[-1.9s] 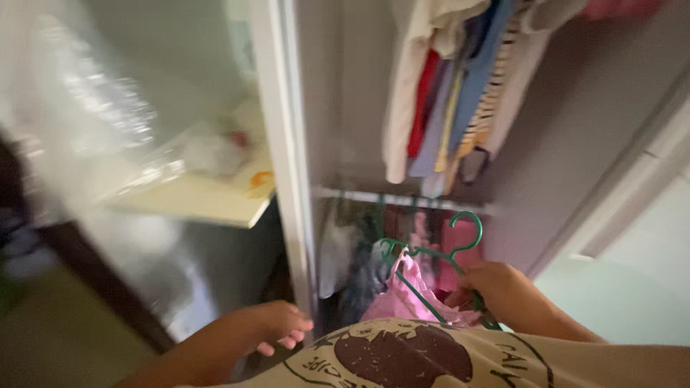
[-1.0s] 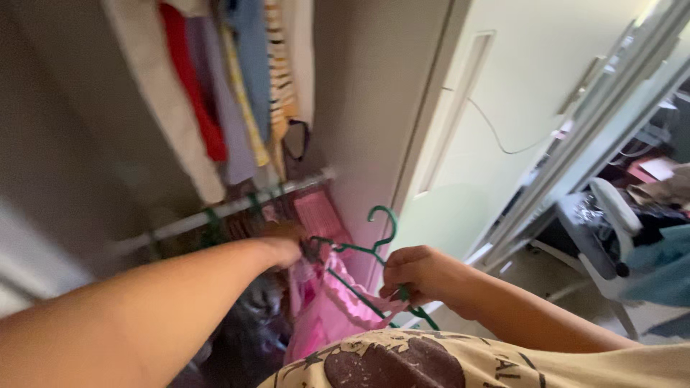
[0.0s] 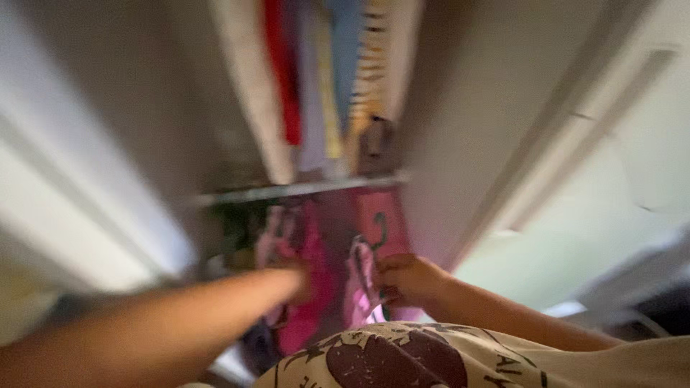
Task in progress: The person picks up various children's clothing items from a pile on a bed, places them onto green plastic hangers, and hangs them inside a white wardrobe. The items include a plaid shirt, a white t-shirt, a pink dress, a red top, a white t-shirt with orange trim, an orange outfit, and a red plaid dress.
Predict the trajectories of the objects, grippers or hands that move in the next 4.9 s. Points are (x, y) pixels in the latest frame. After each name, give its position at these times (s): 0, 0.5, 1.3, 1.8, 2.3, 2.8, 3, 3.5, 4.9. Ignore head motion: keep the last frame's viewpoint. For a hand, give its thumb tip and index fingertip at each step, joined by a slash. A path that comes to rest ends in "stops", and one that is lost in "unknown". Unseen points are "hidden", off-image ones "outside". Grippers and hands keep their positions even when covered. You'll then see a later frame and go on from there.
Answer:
light pink dress: (361, 289) (333, 289) (310, 294) (318, 298) (317, 304) (317, 295) (320, 300) (324, 303) (369, 289)
green plastic hanger: (377, 259) (332, 229) (307, 231) (313, 238) (314, 239) (321, 233) (322, 238) (326, 240) hidden
hot pink garment on hanger: (305, 286) (285, 273) (266, 281) (275, 290) (276, 287) (281, 277) (283, 280) (287, 289) (336, 280)
left hand: (298, 268)/(292, 260) (295, 258)/(296, 239) (288, 260)/(295, 252) (294, 255)/(294, 252) (297, 241)/(297, 234) (287, 218)/(285, 197) (290, 230)/(294, 218) (295, 242)/(299, 224) (520, 350)/(506, 289)
right hand: (379, 276)/(374, 280) (327, 221)/(330, 226) (301, 221)/(305, 226) (310, 223)/(310, 228) (310, 234)/(311, 235) (317, 231)/(317, 235) (322, 236)/(321, 241) (323, 250)/(326, 254) (583, 350)/(578, 358)

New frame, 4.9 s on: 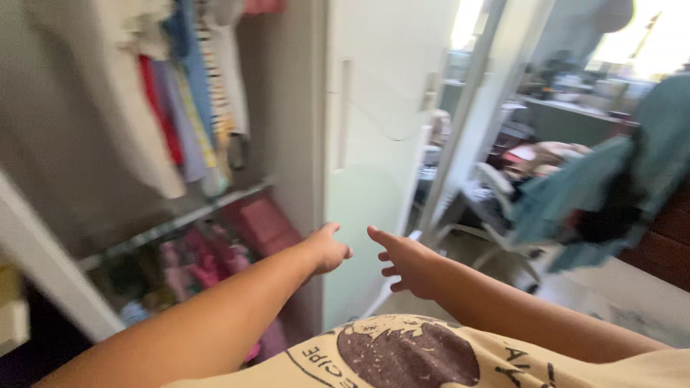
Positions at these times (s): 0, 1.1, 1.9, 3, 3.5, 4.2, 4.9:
left hand: (350, 254)/(336, 223) outside outside outside unknown
right hand: (372, 230)/(384, 245) outside unknown

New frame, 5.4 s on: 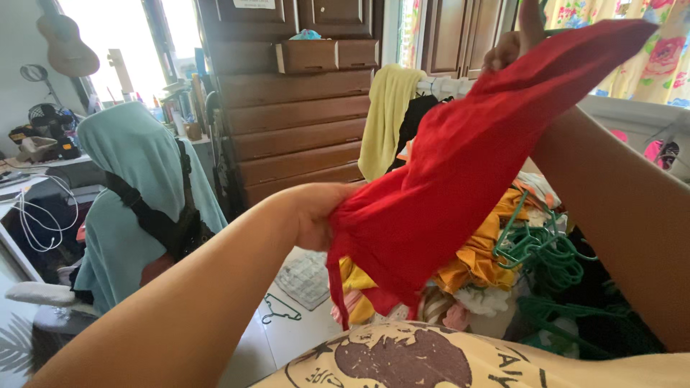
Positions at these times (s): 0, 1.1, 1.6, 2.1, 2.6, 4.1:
red top with ties: (453, 172) (426, 183) (423, 202) (405, 191) (404, 200) (261, 174)
green plastic hanger: hidden (431, 56) (425, 65) (412, 67) (398, 77) (200, 21)
left hand: (374, 188)/(385, 204) (360, 82)/(368, 98) (393, 86)/(385, 97) (362, 72)/(360, 83) (360, 89)/(363, 98) (127, 6)/outside
right hand: (507, 42)/(503, 56) (447, 46)/(453, 79) (432, 55)/(433, 77) (507, 64)/(504, 64) (464, 64)/(467, 91) (300, 44)/(301, 52)

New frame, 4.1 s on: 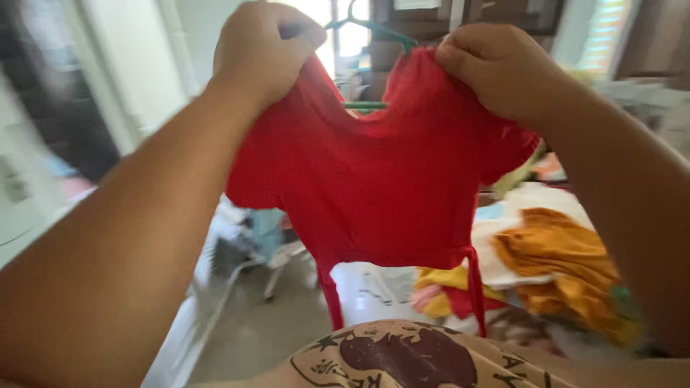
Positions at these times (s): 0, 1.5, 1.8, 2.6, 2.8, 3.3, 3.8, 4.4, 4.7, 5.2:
right hand: (445, 55)/(444, 64) outside unknown

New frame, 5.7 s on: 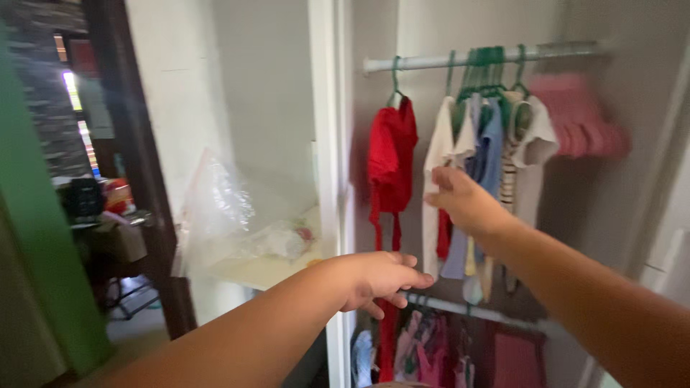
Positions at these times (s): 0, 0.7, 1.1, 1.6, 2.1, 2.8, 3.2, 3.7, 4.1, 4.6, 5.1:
left hand: (430, 280)/(408, 263) (502, 356)/(478, 343) outside/(569, 351) unknown
right hand: (429, 197)/(433, 175) (505, 308)/(508, 288) outside/(670, 357) unknown

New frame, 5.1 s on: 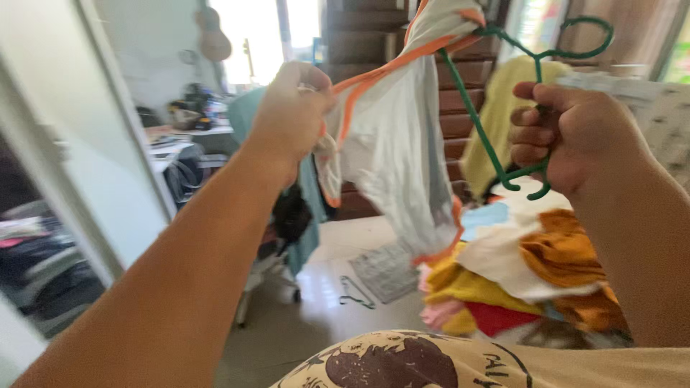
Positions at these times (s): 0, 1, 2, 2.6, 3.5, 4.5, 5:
white t-shirt with orange trim: (394, 145) (362, 259) (367, 237) (378, 260) (362, 243) (373, 237) (358, 248)
green plastic hanger: (512, 86) (360, 170) (367, 152) (377, 157) (352, 136) (345, 118) (352, 136)
left hand: (329, 97)/(327, 90) (335, 260)/(320, 240) (370, 191)/(372, 183) (314, 150)/(303, 161) (301, 146)/(288, 154) (290, 133)/(281, 146) (284, 138)/(278, 144)
right hand: (540, 89)/(523, 93) (354, 173)/(356, 172) (379, 144)/(359, 169) (410, 177)/(388, 179) (426, 137)/(418, 131) (441, 119)/(441, 109) (411, 146)/(406, 152)

